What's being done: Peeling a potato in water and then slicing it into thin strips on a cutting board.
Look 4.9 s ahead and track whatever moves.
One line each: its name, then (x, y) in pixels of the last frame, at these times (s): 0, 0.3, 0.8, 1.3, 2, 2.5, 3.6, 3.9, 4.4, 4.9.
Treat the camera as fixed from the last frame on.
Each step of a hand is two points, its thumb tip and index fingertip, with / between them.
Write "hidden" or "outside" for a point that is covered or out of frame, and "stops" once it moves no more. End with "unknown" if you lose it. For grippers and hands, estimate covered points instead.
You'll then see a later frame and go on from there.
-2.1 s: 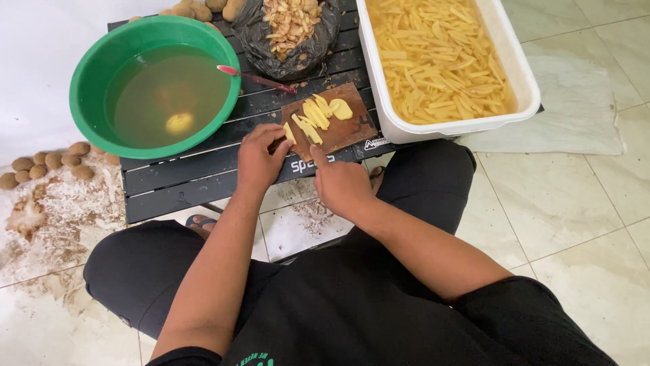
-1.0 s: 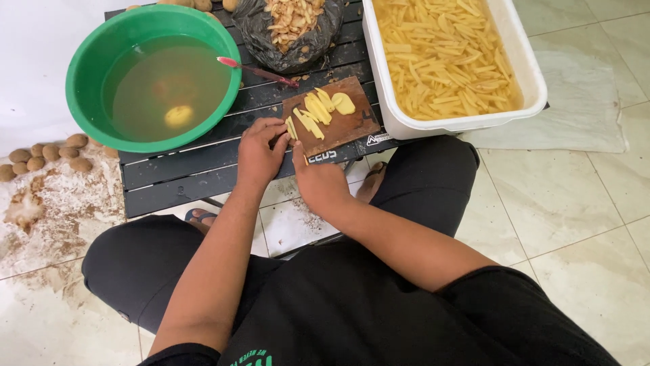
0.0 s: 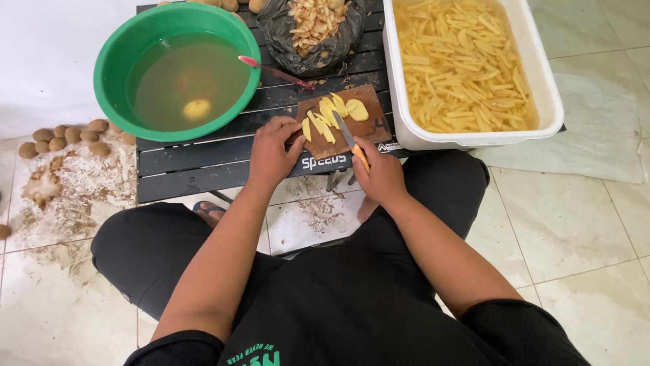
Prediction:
orange-handled knife: (350, 141) (351, 142) (352, 143) (351, 144) (351, 143) (350, 139) (505, 48) (504, 59) (455, 68) (326, 137)
round potato slice: (356, 110) (356, 110) (356, 110) (356, 110) (356, 110) (356, 110) (356, 110) (367, 103) (338, 76) (289, 129)
left hand: (303, 137)/(301, 127) (304, 136)/(302, 126) (303, 137)/(302, 127) (303, 136)/(302, 127) (303, 137)/(302, 127) (311, 131)/(307, 115) (367, 124)/(352, 99) (368, 96)/(351, 106) (330, 75)/(334, 73) (285, 138)/(284, 130)
right hand: (355, 160)/(353, 137) (355, 159)/(355, 140) (355, 161)/(354, 140) (356, 160)/(354, 139) (356, 159)/(355, 140) (357, 159)/(355, 136) (522, 51)/(519, 56) (518, 60)/(522, 65) (469, 93)/(471, 65) (340, 171)/(327, 139)

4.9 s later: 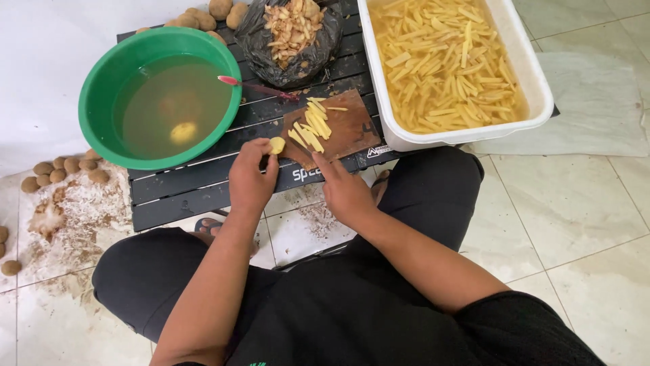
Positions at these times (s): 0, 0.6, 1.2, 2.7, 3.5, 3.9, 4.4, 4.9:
orange-handled knife: (311, 150) (351, 128) (359, 117) (358, 128) (312, 147) (303, 140) (303, 148) (311, 151)
round potato slice: (275, 145) (300, 147) (300, 147) (300, 147) (297, 143) stops
small pile of potato strips: (312, 124) (321, 122) (320, 124) (330, 122) (321, 123) stops
left hand: (271, 155)/(270, 147) (303, 111)/(305, 107) (295, 97)/(310, 100) (316, 112)/(328, 102) (302, 154)/(288, 131) stops
right hand: (329, 183)/(312, 152) (366, 148)/(356, 123) (370, 137)/(366, 117) (368, 147)/(361, 122) (322, 183)/(318, 150) (304, 168)/(310, 161) (310, 187)/(307, 151) (322, 185)/(320, 154)

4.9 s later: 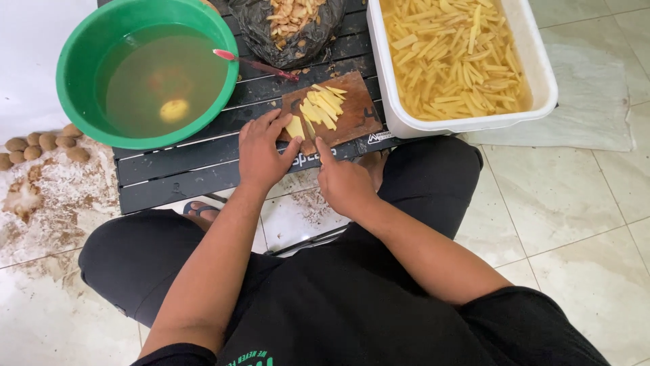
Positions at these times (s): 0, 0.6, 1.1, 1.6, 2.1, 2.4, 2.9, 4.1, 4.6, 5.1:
orange-handled knife: (313, 135) (297, 122) (302, 135) (305, 138) (297, 126) (293, 120) (289, 119) (293, 122) (302, 142) (307, 153)
right hand: (323, 171)/(322, 139) (300, 150)/(300, 143) (308, 182)/(306, 144) (317, 183)/(312, 148) (306, 160)/(305, 126) (296, 146)/(297, 120) (298, 157)/(298, 123) (308, 156)/(300, 125) (318, 184)/(307, 149) (328, 189)/(322, 158)

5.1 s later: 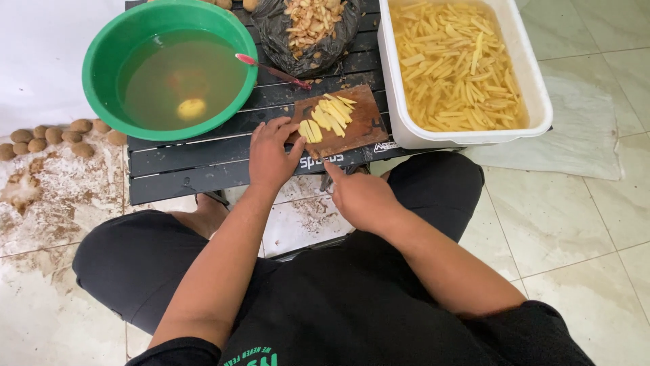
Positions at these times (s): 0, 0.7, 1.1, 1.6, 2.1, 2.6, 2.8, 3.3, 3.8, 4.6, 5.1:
orange-handled knife: (318, 155) (305, 127) (300, 126) (311, 154) (371, 140) (371, 145) (369, 141) (369, 140) (375, 128) (369, 129) (380, 121)
wooden cutting board: (339, 122) (339, 122) (339, 122) (339, 122) (339, 122) (339, 122) (339, 122) (339, 122) (339, 122) (339, 122) (323, 144)
round potato slice: (310, 131) (306, 131) (312, 131) (310, 131) (310, 131) (310, 131) (310, 131) (310, 131) (310, 131) (310, 131) (300, 161)
small pile of potato strips: (332, 114) (332, 114) (332, 114) (332, 114) (332, 114) (332, 114) (332, 114) (332, 114) (332, 114) (332, 114) (317, 135)
left hand: (302, 137)/(297, 127) (299, 139)/(298, 131) (295, 140)/(300, 130) (295, 139)/(299, 130) (298, 141)/(298, 124) (299, 141)/(295, 124) (298, 142)/(295, 125) (297, 141)/(295, 125) (298, 140)/(295, 124) (294, 147)/(290, 123) (280, 186)/(268, 149)
right hand: (336, 190)/(331, 161) (313, 153)/(310, 128) (310, 162)/(308, 128) (329, 198)/(320, 163) (372, 164)/(373, 129) (375, 168)/(376, 136) (374, 168)/(375, 136) (377, 165)/(375, 135) (382, 160)/(382, 119) (375, 164)/(373, 132) (386, 163)/(386, 125)

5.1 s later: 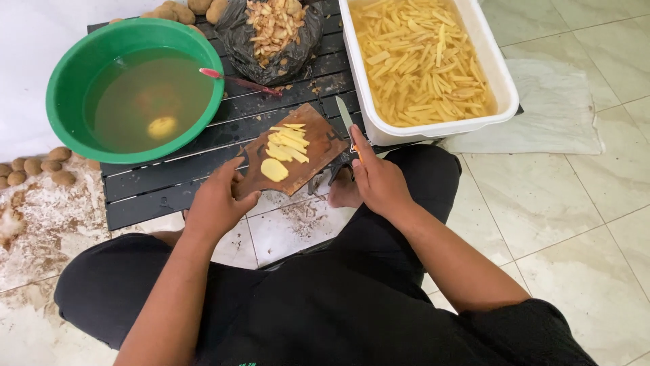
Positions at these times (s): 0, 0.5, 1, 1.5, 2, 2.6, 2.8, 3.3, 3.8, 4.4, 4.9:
orange-handled knife: (347, 123) (339, 154) (366, 148) (403, 129) (412, 117) (445, 89) (467, 78) (459, 72) (433, 83) (464, 73) (417, 42)
wooden cutting board: (295, 150) (293, 153) (336, 75) (402, 83) (403, 90) (402, 104) (402, 97) (385, 97) (294, 119) (303, 141) (311, 130)
round potato slice: (274, 170) (276, 172) (313, 103) (384, 104) (399, 96) (429, 66) hidden hidden hidden hidden hidden
small pile of potato strips: (288, 142) (288, 144) (328, 63) (401, 72) (412, 67) (435, 58) (455, 59) hidden hidden hidden hidden
left hand: (257, 197)/(241, 161) (260, 198)/(249, 200) (294, 139)/(282, 138) (360, 130)/(349, 129) (365, 131)/(354, 133) (363, 145)/(342, 145) (356, 145)/(333, 143) (344, 141)/(323, 144) (259, 176)/(249, 183) (267, 182)/(254, 179) (268, 165)/(250, 142)
right hand: (358, 164)/(353, 126) (363, 177)/(347, 153) (398, 163)/(371, 138) (429, 140)/(408, 123) (440, 129)/(420, 118) (464, 94)/(447, 88) (484, 84)/(467, 75) (474, 87)/(469, 69) (445, 98)/(444, 91) (486, 76)/(480, 74) (427, 48)/(430, 50)

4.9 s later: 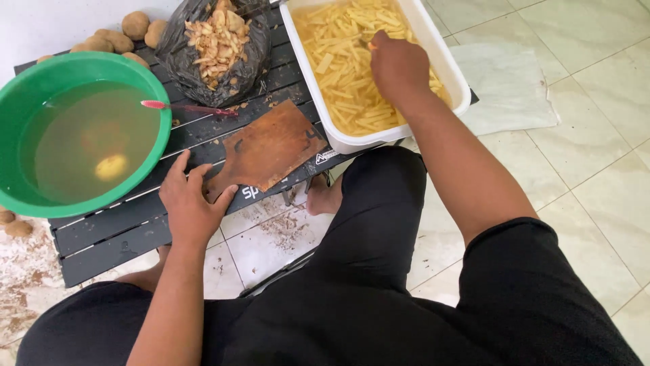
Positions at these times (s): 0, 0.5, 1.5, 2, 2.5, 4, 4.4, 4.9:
orange-handled knife: (368, 45) (397, 59) (361, 25) (388, 12) outside (387, 47) (414, 76) (443, 67)
right hand: (378, 49)/(381, 51) (415, 47)/(416, 51) (365, 6)/(366, 11) unknown

